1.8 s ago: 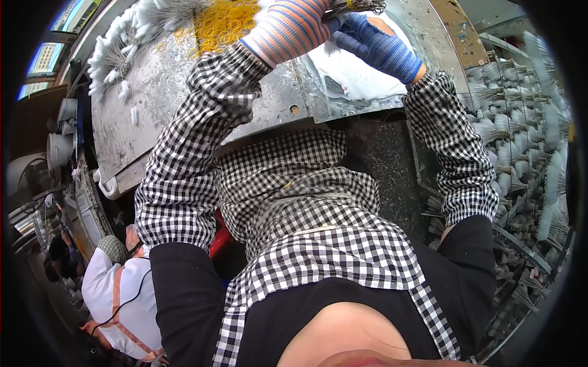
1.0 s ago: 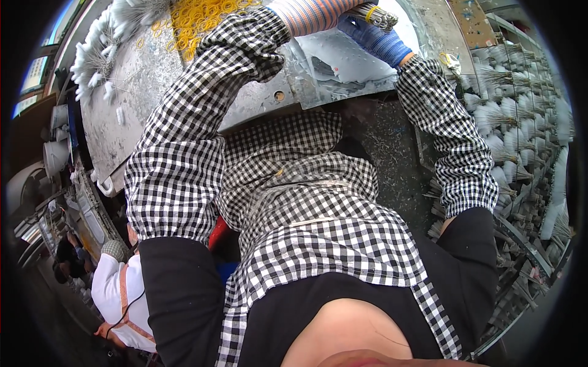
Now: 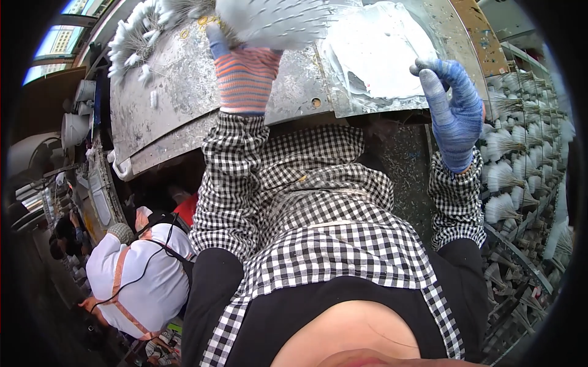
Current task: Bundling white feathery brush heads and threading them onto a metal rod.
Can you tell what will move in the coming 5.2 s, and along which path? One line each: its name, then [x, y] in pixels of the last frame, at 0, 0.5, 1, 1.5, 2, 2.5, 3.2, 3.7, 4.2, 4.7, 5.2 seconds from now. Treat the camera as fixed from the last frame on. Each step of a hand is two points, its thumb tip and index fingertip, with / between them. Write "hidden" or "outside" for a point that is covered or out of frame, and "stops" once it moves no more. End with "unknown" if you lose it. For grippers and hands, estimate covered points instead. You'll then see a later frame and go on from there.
white brush bundle with yellow band: [266, 20] [210, 88] [176, 139] [151, 185] [148, 188] [150, 198] [148, 245] [152, 246] [144, 240] [153, 293] [158, 280]
left hand: [208, 28]/[248, 7] [207, 102]/[224, 83] [167, 166]/[165, 144] [137, 216]/[132, 186] [132, 224]/[130, 194] [121, 235]/[121, 212] [115, 235]/[102, 225] [119, 235]/[111, 224] [124, 231]/[114, 224] [155, 295]/[151, 289] [156, 277]/[148, 277]
right hand: [423, 74]/[423, 65] [380, 115]/[378, 104] [294, 150]/[289, 142] [265, 140]/[267, 134] [257, 130]/[260, 126] unknown

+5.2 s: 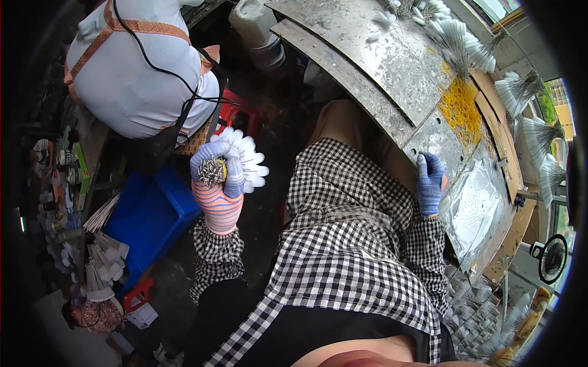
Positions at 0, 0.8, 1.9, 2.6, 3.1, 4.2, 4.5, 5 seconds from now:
white brush bundle with yellow band: [234, 162] [234, 207] [240, 243] [245, 260] [244, 254] [246, 257] stops
left hand: [236, 157]/[227, 146] [226, 201]/[223, 199] [232, 242]/[227, 241] [231, 257]/[235, 256] [230, 250]/[233, 247] [234, 251]/[235, 249] [235, 251]/[238, 247] [240, 253]/[240, 249]
right hand: [422, 156]/[422, 154] [383, 120]/[385, 115] [375, 118]/[377, 112] [394, 122]/[393, 118] [393, 124]/[393, 120] [388, 126]/[388, 122] [384, 123]/[385, 119] [387, 127]/[386, 123]

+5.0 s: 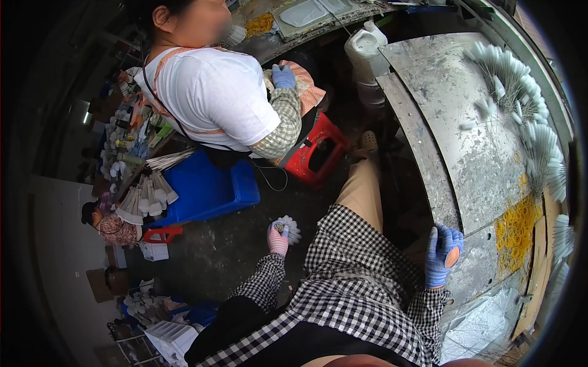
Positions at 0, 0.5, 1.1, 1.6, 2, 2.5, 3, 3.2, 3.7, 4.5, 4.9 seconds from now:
white brush bundle with yellow band: [286, 229] [287, 224] [288, 228] [287, 226] [284, 232] [288, 229] [289, 231] [302, 199] [478, 113] [533, 106] [537, 115]
left hand: [282, 223]/[285, 221] [288, 221]/[286, 216] [286, 225]/[285, 219] [288, 224]/[286, 219] [284, 228]/[282, 223] [290, 226]/[287, 222] [292, 226]/[290, 221] [308, 200]/[304, 195] [482, 91]/[480, 86] [545, 94]/[543, 98] [552, 105]/[550, 109]
right hand: [438, 228]/[440, 225] [439, 213]/[442, 211] [446, 219]/[449, 224] [447, 211]/[449, 217] [443, 212]/[446, 218] [445, 213]/[448, 217] [445, 221]/[448, 225] [443, 215]/[446, 219] [540, 129]/[547, 118] unknown

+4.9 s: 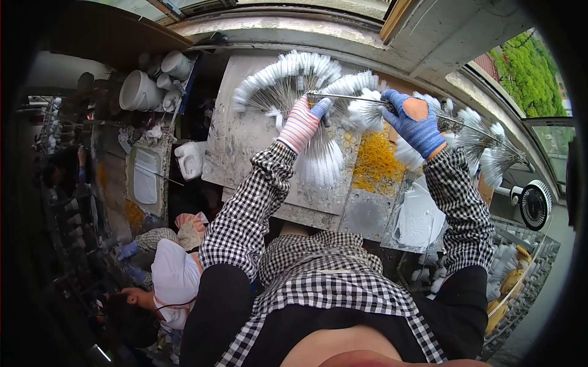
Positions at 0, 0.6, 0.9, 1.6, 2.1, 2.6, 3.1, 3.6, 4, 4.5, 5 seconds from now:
white brush bundle with yellow band: [319, 151] [318, 147] [316, 149] [356, 158] [370, 136] [378, 117] [378, 105] [374, 97] [363, 75] [304, 152] [386, 321]
long thin metal rod: [427, 111] [420, 110] [430, 113] [428, 116] [431, 112] [465, 114] [472, 110] [476, 107] [485, 107] [496, 247] outside
white brush bundle: [415, 142] [415, 142] [415, 142] [415, 142] [415, 142] [427, 117] [415, 120] [410, 114] [396, 98] [359, 141] [402, 249]
white brush bundle: [469, 138] [469, 138] [469, 138] [469, 138] [469, 138] [465, 136] [457, 134] [453, 130] [441, 118] [419, 159] [416, 257]
white brush bundle: [496, 161] [496, 161] [496, 161] [496, 161] [496, 161] [495, 154] [492, 143] [490, 139] [490, 130] [491, 191] [421, 319]
left hand: [329, 99]/[329, 101] [325, 102]/[307, 95] [332, 102]/[321, 93] [378, 118]/[367, 106] [385, 115]/[378, 90] [382, 105]/[365, 89] [373, 90]/[354, 78] [374, 77]/[358, 64] [337, 53]/[320, 47] [243, 72]/[230, 70] [412, 186]/[397, 168]
right hand: [384, 110]/[389, 101] [383, 107]/[386, 96] [393, 108]/[395, 97] [385, 114]/[390, 102] [388, 111]/[389, 96] [393, 101]/[390, 90] [509, 141]/[507, 136] [511, 133]/[508, 127] [505, 125]/[501, 118] [505, 225]/[504, 213] outside/[430, 361]

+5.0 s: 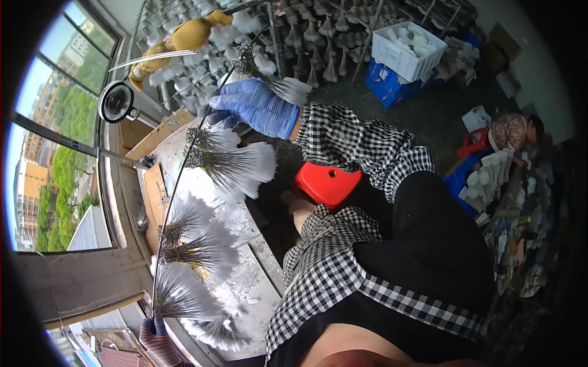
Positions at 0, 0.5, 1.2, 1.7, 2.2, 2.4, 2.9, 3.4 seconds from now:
white brush bundle with yellow band: [182, 295] [265, 120] [460, 47] [469, 32] [480, 19] [486, 21] [497, 25] [507, 28]
long thin metal rod: [188, 154] [359, 43] [478, 59] [490, 49] [496, 37] [502, 40] [510, 42] [517, 42]
white brush bundle: [198, 243] [317, 99] [465, 60] [474, 49] [485, 34] [491, 35] [501, 37] [511, 38]
white brush bundle: [230, 161] [369, 78] [477, 78] [490, 69] [498, 51] [503, 53] [512, 51] [519, 47]
white brush bundle: [271, 78] [430, 59] [502, 89] [512, 83] [514, 61] [519, 62] [526, 62] [528, 54]
left hand: [157, 314]/[160, 320] [184, 131]/[174, 147] [409, 25]/[402, 23] [441, 13]/[436, 11] [463, 7]/[458, 3] [471, 10]/[468, 9] [486, 16]/[484, 14] [501, 22]/[500, 22]
right hand: [215, 101]/[209, 107] [408, 34]/[399, 33] [502, 71]/[498, 65] [509, 63]/[506, 60] [512, 55]/[510, 53] [516, 56]/[514, 54] [522, 57]/[521, 57] [527, 56]/[527, 56]

